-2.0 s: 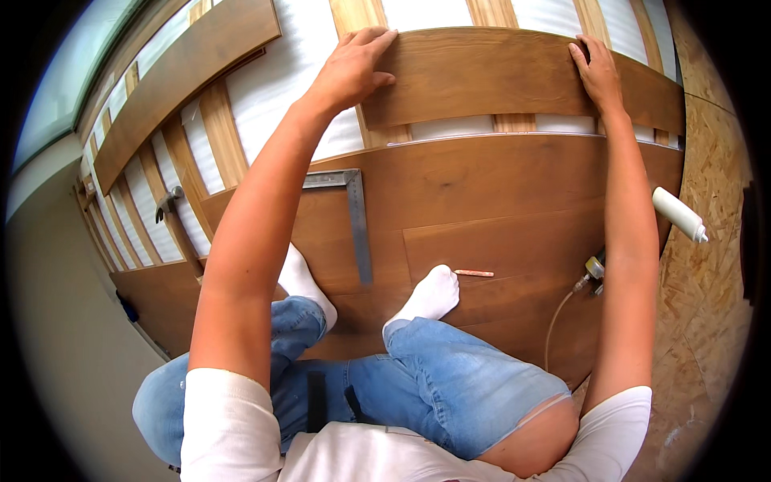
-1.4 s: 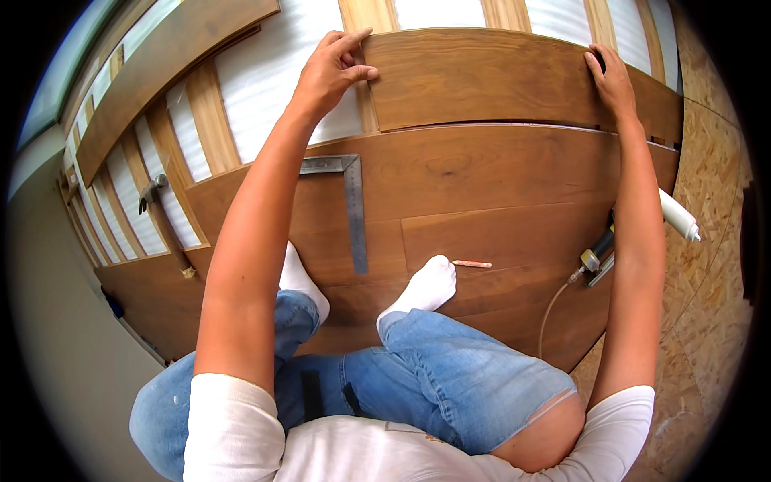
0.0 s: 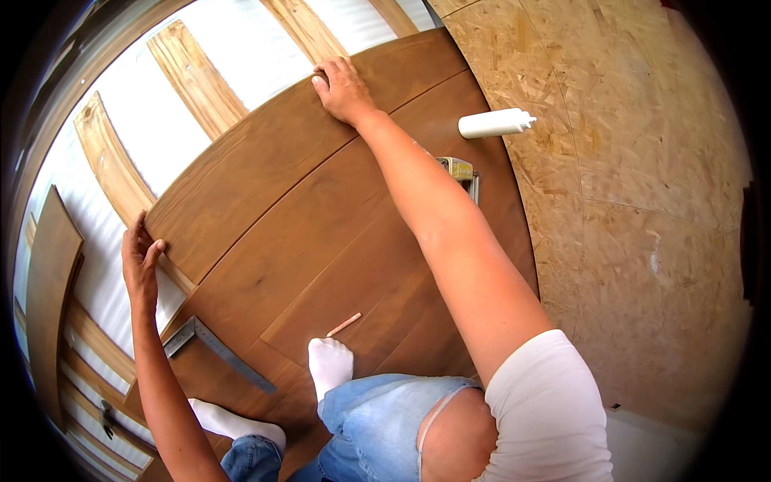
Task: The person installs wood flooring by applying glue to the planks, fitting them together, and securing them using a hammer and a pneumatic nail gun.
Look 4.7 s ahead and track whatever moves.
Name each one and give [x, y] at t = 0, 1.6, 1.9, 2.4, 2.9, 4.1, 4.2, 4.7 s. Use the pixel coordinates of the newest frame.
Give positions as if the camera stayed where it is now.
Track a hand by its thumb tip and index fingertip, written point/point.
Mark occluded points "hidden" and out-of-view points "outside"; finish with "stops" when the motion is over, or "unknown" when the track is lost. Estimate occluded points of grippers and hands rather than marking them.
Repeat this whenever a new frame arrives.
claw hammer with wooden handle: [124, 433] [112, 446] [95, 196] [209, 91] [217, 82] [224, 87] [211, 91] [143, 312]
left hand: [160, 240]/[144, 212] [109, 431]/[105, 433] [109, 189]/[99, 183] [232, 84]/[219, 80] [241, 79]/[229, 72] [246, 81]/[234, 76] [235, 84]/[222, 81] [143, 279]/[137, 283]
right hand: [314, 79]/[318, 69] [348, 135]/[356, 120] [351, 136]/[355, 124] [350, 138]/[354, 129] [350, 136]/[354, 128] [348, 136]/[353, 127] [348, 134]/[350, 125] [358, 130]/[358, 118]

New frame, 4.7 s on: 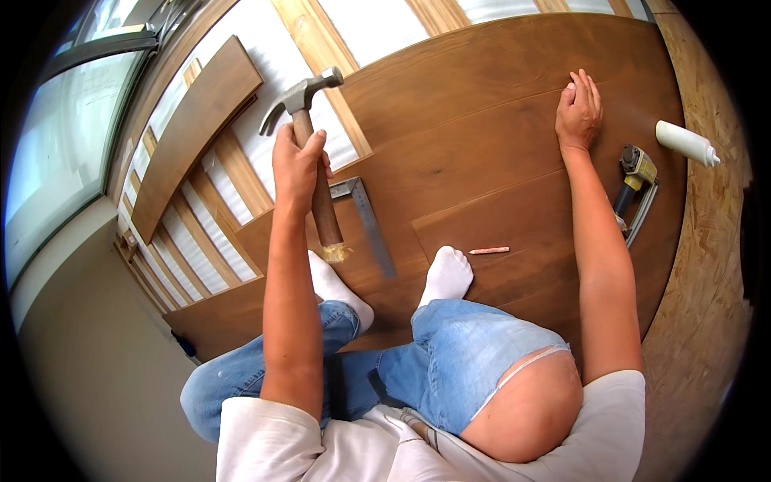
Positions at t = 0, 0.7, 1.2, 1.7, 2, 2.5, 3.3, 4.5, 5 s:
claw hammer with wooden handle: [311, 157] [343, 183] [339, 179] [347, 188] [338, 190] [336, 190] [335, 167] [329, 171] [337, 159]
left hand: [326, 127]/[317, 130] [344, 157]/[337, 161] [341, 156]/[334, 156] [345, 161]/[337, 162] [343, 162]/[336, 163] [344, 164]/[335, 161] [334, 147]/[325, 144] [336, 147]/[324, 146] [333, 140]/[321, 140]

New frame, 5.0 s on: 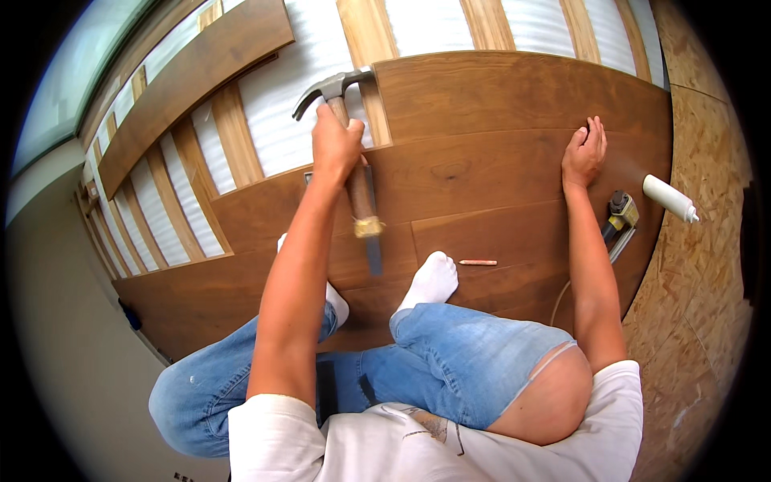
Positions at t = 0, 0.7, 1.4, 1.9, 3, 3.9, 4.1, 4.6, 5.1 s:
claw hammer with wooden handle: [347, 145] [340, 155] [344, 159] [340, 160] [342, 152] [345, 151] [337, 169] [341, 175] [332, 171]
left hand: [348, 124]/[334, 121] [348, 132]/[335, 129] [353, 140]/[339, 137] [354, 136]/[338, 133] [350, 126]/[337, 121] [354, 126]/[338, 122] [352, 145]/[337, 142] [356, 148]/[339, 143] [343, 149]/[337, 143]

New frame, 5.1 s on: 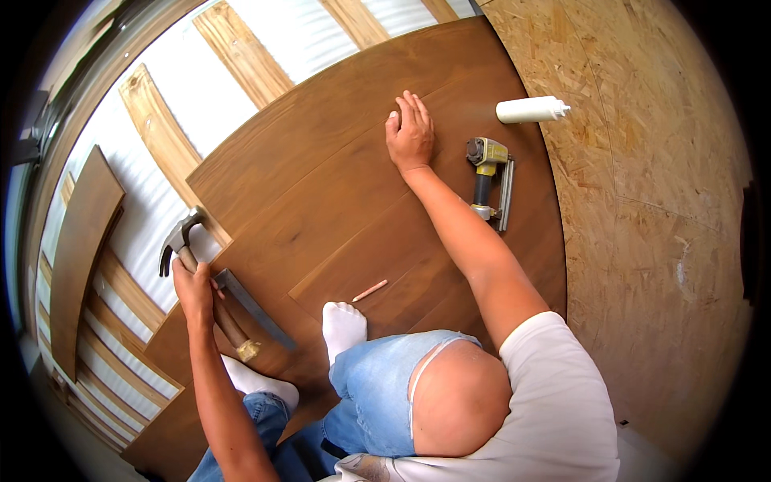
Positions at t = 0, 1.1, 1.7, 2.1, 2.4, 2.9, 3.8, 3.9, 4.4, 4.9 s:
claw hammer with wooden handle: [205, 286] [198, 283] [210, 290] [168, 282] [157, 286] [152, 283] [160, 281] stops
yellow and black pneumatic nail gun: [488, 178] [488, 178] [488, 178] [488, 178] [488, 178] [488, 172] [371, 99] [260, 127] [200, 204] [194, 203]
small orange pencil: [370, 290] [370, 290] [370, 290] [370, 290] [365, 296] [392, 284] [392, 284] [392, 284] hidden hidden
left hand: [205, 262]/[199, 259] [199, 259]/[194, 259] [206, 264]/[201, 263] [174, 260]/[167, 257] [163, 268]/[155, 263] [152, 281]/[141, 275] [189, 396]/[187, 407] stops
right hand: [395, 115]/[400, 100] [385, 123]/[390, 108] [378, 135]/[381, 116] [369, 178]/[365, 165] [368, 295]/[366, 286] [476, 183]/[513, 167] [383, 126]/[390, 114] [277, 148]/[294, 137] [213, 209]/[221, 196] [205, 206]/[211, 188]

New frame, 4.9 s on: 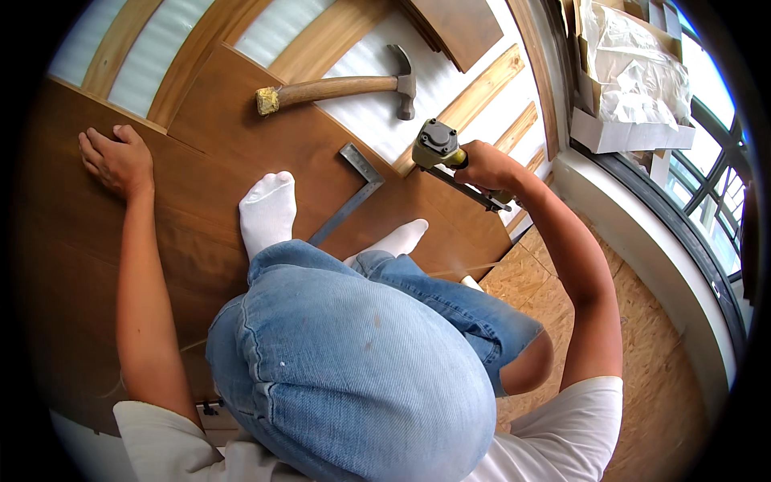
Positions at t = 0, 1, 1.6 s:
yellow and black pneumatic nail gun: [454, 160] [474, 140] [526, 190]
left hand: [117, 122]/[90, 126] [114, 122]/[87, 127] [103, 132]/[80, 134]
right hand: [459, 177]/[464, 175] [479, 157]/[480, 152] [529, 186]/[525, 189]

